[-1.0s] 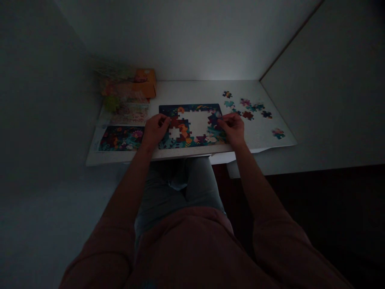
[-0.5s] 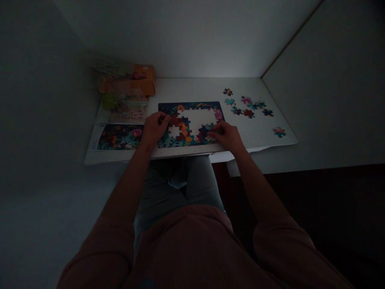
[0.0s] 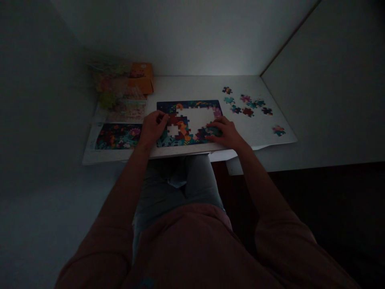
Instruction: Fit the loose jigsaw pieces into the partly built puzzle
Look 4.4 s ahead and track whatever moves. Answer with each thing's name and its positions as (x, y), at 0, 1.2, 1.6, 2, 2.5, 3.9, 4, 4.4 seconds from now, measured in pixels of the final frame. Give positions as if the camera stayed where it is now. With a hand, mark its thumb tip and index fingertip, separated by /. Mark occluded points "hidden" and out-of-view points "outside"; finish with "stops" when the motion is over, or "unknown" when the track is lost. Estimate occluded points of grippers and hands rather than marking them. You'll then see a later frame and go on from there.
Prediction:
dark blue jigsaw piece: (203, 132) (195, 129) (197, 128) (197, 131) (195, 131) (247, 124) stops
right hand: (205, 137)/(204, 129) (197, 133)/(198, 128) (200, 132)/(195, 126) (198, 135)/(197, 126) (197, 136)/(197, 129) (267, 127)/(269, 123) (273, 129)/(275, 125) (271, 133)/(278, 130)

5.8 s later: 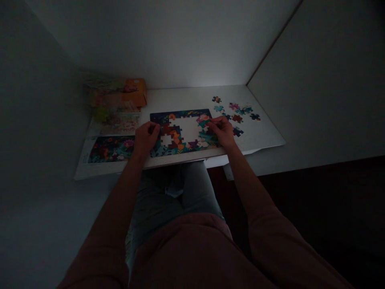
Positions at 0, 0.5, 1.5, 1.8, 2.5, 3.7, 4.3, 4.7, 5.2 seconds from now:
pink and teal jigsaw piece: (204, 123) (209, 119) (249, 114) (253, 126) stops
dark teal patterned jigsaw piece: (247, 109) (247, 109) (247, 109) (247, 109) (248, 107) (176, 132) (173, 131) (175, 134) (175, 135)
left hand: (160, 126)/(159, 131) (159, 127)/(159, 131) (159, 128)/(158, 130) (160, 127)/(159, 130) (160, 127)/(158, 130) (174, 136)/(171, 138) (166, 131)/(166, 132) (169, 134)/(171, 134) (168, 133)/(170, 133)
right hand: (206, 123)/(213, 124) (212, 120)/(219, 120) (249, 115)/(254, 118) (255, 124)/(258, 126) (247, 111)/(250, 108) (178, 138)/(180, 132) (185, 130)/(182, 123) (181, 135)/(179, 133) (181, 136)/(179, 135)

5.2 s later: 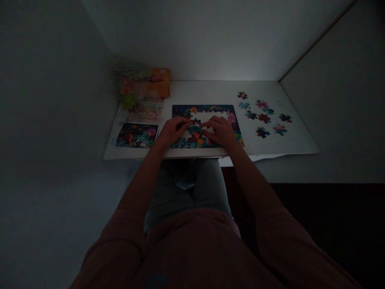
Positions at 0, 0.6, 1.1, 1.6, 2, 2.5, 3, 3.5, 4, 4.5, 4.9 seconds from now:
dark teal patterned jigsaw piece: (196, 128) (192, 124) (196, 129) (216, 107) (220, 104) (217, 110) (217, 126) (217, 127) (216, 127) (205, 130) (205, 131)
right hand: (200, 130)/(199, 129) (203, 128)/(201, 125) (197, 135)/(193, 124) (209, 118)/(213, 103) (216, 112)/(222, 97) (214, 119)/(218, 103) (218, 132)/(219, 122) (217, 133)/(220, 123) (217, 134)/(218, 122) (210, 135)/(209, 125) (210, 135)/(208, 126)

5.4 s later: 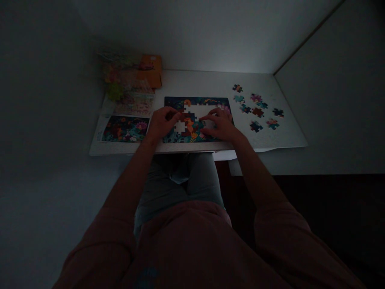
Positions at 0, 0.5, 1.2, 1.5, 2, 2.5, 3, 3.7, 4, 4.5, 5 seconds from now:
light turquoise jigsaw piece: (239, 99) (239, 99) (239, 99) (239, 99) (239, 99) (239, 99) (239, 99) (236, 96) (222, 109) (209, 124) (206, 126)
right hand: (200, 130)/(199, 121) (200, 131)/(199, 122) (199, 130)/(197, 127) (199, 133)/(195, 127) (250, 122)/(253, 115) (248, 127)/(252, 120) (247, 123)/(247, 117) (237, 97)/(243, 95) (224, 111)/(224, 106) (210, 127)/(207, 122) (211, 126)/(206, 121)

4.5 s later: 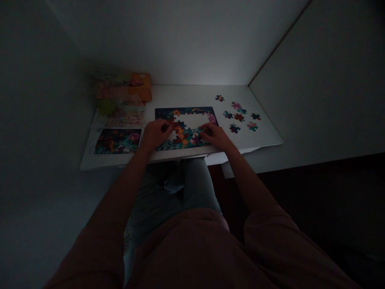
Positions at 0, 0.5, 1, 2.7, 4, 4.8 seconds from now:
dark red jigsaw piece: (239, 117) (239, 117) (239, 117) (239, 117) (239, 112) (176, 124)
left hand: (172, 127)/(169, 130) (170, 128)/(168, 131) (171, 128)/(169, 130) (168, 125)/(167, 130) (166, 120)/(165, 127) (171, 127)/(168, 125)
right hand: (199, 134)/(196, 130) (200, 132)/(195, 129) (202, 130)/(198, 127) (231, 130)/(234, 126) (233, 116)/(240, 116) (178, 124)/(180, 124)

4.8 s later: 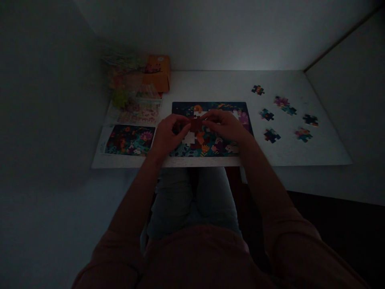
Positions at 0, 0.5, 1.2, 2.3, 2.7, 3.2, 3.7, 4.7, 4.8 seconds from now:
dark red jigsaw piece: (196, 124) (197, 123) (194, 120) (193, 120) (192, 123) (192, 134) stops
left hand: (189, 127)/(187, 124) (189, 127)/(188, 124) (185, 122)/(185, 121) (183, 123)/(185, 120) (185, 121)/(186, 120) (187, 131)/(189, 132) (186, 139)/(188, 131) (184, 142)/(185, 133) (184, 141)/(184, 133)
right hand: (200, 124)/(201, 123) (200, 123)/(201, 121) (201, 125)/(204, 121) (200, 126)/(202, 123) (198, 132)/(201, 129) (197, 132)/(200, 130) (196, 141)/(199, 136) stops

